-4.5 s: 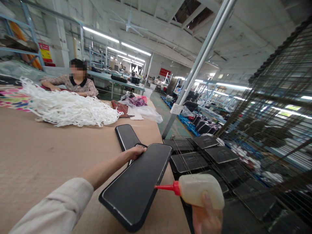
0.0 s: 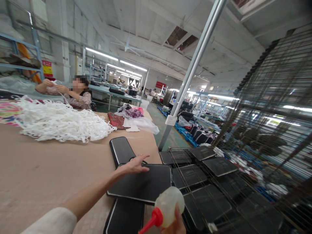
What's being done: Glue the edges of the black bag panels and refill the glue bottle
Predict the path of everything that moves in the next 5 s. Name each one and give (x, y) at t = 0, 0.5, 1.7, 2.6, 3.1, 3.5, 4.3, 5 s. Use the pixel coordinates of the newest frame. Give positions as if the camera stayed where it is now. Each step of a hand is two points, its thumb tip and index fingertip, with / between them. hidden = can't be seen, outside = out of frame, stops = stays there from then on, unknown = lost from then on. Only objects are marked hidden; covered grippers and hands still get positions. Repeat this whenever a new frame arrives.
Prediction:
glue squeeze bottle with red nozzle: (169, 206) (196, 212) (204, 204) (211, 215) (215, 220) (208, 215) (194, 208) (185, 215)
black bag panel with white outline: (143, 183) (134, 181) (122, 199) (118, 191) (121, 201) (126, 201) (131, 200) (140, 188)
left hand: (148, 170)/(150, 156) (144, 167)/(148, 167) (137, 179)/(142, 179) (135, 173)/(139, 173) (138, 174)/(142, 177) (142, 173)/(143, 178) (147, 167)/(146, 172) (151, 162)/(146, 166)
right hand: (178, 205)/(168, 201) (204, 211)/(192, 204) (209, 206)/(210, 191) (206, 218)/(215, 206) (206, 221)/(225, 219) (202, 215)/(216, 215) (195, 210)/(200, 203) (183, 219)/(192, 210)

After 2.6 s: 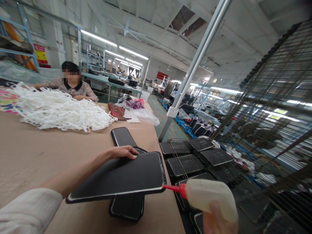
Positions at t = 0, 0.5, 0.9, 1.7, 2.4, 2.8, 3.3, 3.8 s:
glue squeeze bottle with red nozzle: (209, 198) (212, 202) (206, 198) (193, 192) (184, 197) (184, 193) (181, 195) (178, 197)
black bag panel with white outline: (122, 176) (125, 185) (129, 185) (134, 184) (142, 174) (139, 168) (144, 176) (156, 176)
left hand: (137, 160)/(141, 161) (141, 162)/(144, 165) (144, 161)/(145, 165) (149, 156)/(148, 160) (152, 151)/(148, 155) (145, 148)/(144, 149) (145, 155)/(154, 155) (158, 157)/(165, 156)
right hand: (205, 201)/(213, 190) (203, 203)/(220, 202) (201, 198)/(213, 199) (194, 194)/(199, 188) (183, 201)/(191, 193) (185, 195)/(190, 184) unknown

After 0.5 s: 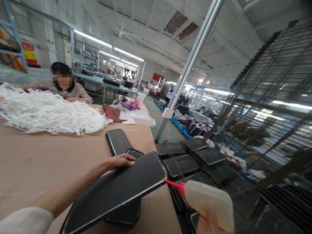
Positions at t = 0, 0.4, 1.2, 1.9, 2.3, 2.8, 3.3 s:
glue squeeze bottle with red nozzle: (207, 202) (201, 198) (189, 193) (180, 199) (180, 195) (177, 197) (174, 199)
black bag panel with white outline: (119, 190) (124, 189) (129, 189) (138, 177) (135, 171) (139, 179) (152, 179)
left hand: (136, 165)/(140, 168) (139, 164)/(141, 168) (145, 158)/(143, 163) (148, 154)/(144, 157) (141, 150)/(139, 151) (141, 158)/(149, 157) (153, 159)/(161, 157)
right hand: (199, 203)/(215, 201) (196, 199)/(208, 198) (189, 195)/(194, 188) (178, 203)/(186, 195) (181, 197)/(185, 185) unknown

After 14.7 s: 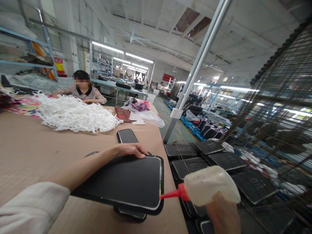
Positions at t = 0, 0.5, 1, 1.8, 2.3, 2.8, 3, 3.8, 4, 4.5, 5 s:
glue squeeze bottle with red nozzle: (210, 186) (217, 194) (218, 187) (219, 181) (223, 168) (208, 169) (208, 170) (209, 172) (204, 173) (206, 175) (206, 175)
black bag panel with white outline: (122, 181) (117, 185) (124, 187) (127, 187) (124, 192) (120, 195) (119, 195) (119, 200) (119, 202) (119, 198) (120, 196)
left hand: (146, 160)/(150, 162) (143, 155)/(147, 157) (144, 155)/(147, 154) (144, 155)/(146, 156) (141, 158)/(139, 160) (139, 159)/(137, 162) (140, 159)/(138, 162) (139, 165)/(137, 167) (138, 168)/(136, 169) (138, 164)/(137, 166) (140, 163)/(138, 165)
right hand: (211, 189)/(214, 178) (211, 197)/(220, 190) (209, 189)/(224, 184) (217, 184)/(225, 174) (214, 171)/(221, 157) (212, 169)/(215, 158) (211, 170)/(214, 161) (210, 170)/(215, 164) (208, 172)/(211, 166) (208, 174)/(210, 164) (210, 174)/(212, 168)

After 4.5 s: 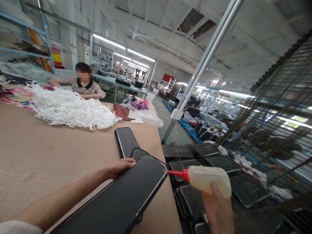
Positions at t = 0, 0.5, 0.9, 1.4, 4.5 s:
black bag panel with white outline: (117, 200) (118, 199) (119, 198) (120, 196) (136, 178)
left hand: (138, 165)/(136, 167) (140, 164)/(138, 166) (140, 164)/(138, 165) (141, 162)/(139, 164) (142, 147)/(143, 148)

